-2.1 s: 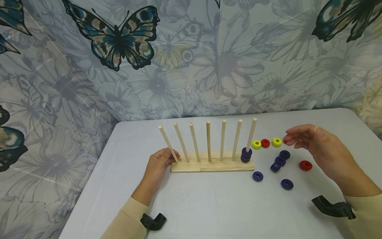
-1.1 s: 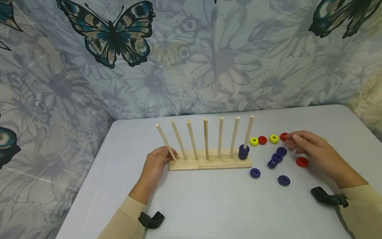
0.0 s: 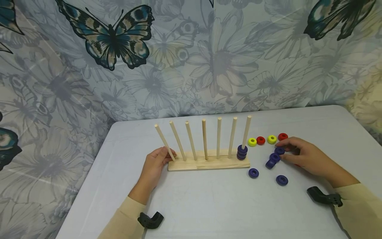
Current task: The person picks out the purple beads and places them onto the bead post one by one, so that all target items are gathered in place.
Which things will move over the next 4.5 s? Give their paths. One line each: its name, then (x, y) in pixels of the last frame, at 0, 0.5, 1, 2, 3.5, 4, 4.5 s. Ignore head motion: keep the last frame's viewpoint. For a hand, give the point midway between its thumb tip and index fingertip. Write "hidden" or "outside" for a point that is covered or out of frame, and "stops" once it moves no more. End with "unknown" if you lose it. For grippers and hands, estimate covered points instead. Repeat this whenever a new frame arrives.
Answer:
purple ring bead: (279, 151) (280, 151) (280, 150) (280, 148) (277, 144) (275, 144) (272, 145)

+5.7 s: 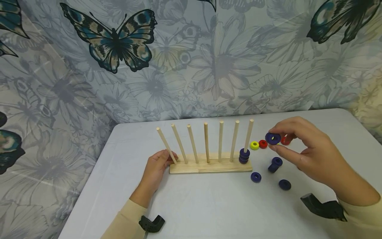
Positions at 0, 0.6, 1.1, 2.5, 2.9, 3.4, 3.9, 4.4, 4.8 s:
purple ring bead: (273, 138) (264, 127) (256, 124) (245, 149) stops
right hand: (279, 141) (269, 130) (260, 126) (257, 123) (260, 125) (263, 131) (269, 137) (281, 139) (290, 135)

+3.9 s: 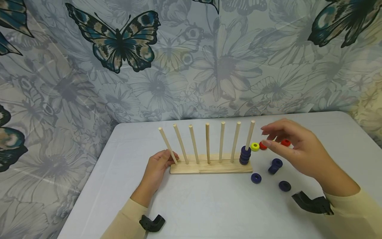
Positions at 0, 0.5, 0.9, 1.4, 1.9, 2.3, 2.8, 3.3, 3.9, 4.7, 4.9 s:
purple ring bead: (277, 163) (277, 163) (277, 163) (277, 163) (277, 163) (277, 163) (277, 163) (277, 161) (277, 159) (278, 155) (278, 155)
right hand: (270, 138) (281, 140) (291, 136) (298, 134) (295, 138) (288, 145) (280, 157) (281, 161) (281, 160) (280, 156) (281, 155)

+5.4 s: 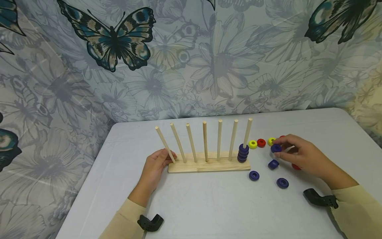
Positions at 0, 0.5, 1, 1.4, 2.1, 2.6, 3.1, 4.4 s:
purple ring bead: (276, 149) (276, 147) (275, 146) (274, 146) (274, 146) (273, 145) (267, 147) (251, 122)
right hand: (280, 150) (281, 148) (278, 149) (277, 149) (280, 150) (278, 150) (270, 151) (255, 124)

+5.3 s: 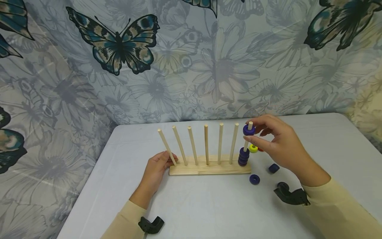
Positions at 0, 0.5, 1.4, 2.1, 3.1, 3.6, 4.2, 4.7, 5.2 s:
purple ring bead: (249, 130) (247, 140) (245, 147) stops
right hand: (253, 133) (254, 132) (261, 135) (273, 141) (293, 137) (289, 140) (281, 149) (275, 160) (275, 164)

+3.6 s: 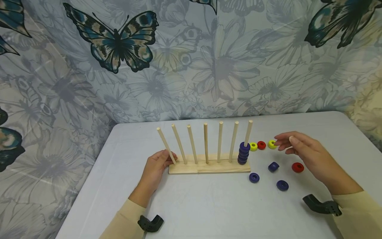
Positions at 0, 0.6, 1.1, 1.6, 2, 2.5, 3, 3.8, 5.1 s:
purple ring bead: (273, 167) (273, 167) (273, 167) (274, 162) (275, 161) (275, 160) (275, 160) (276, 153) (277, 146)
right hand: (288, 139) (281, 147) (275, 159) (274, 162) (275, 161) (276, 162) (278, 162) (278, 156) (280, 149)

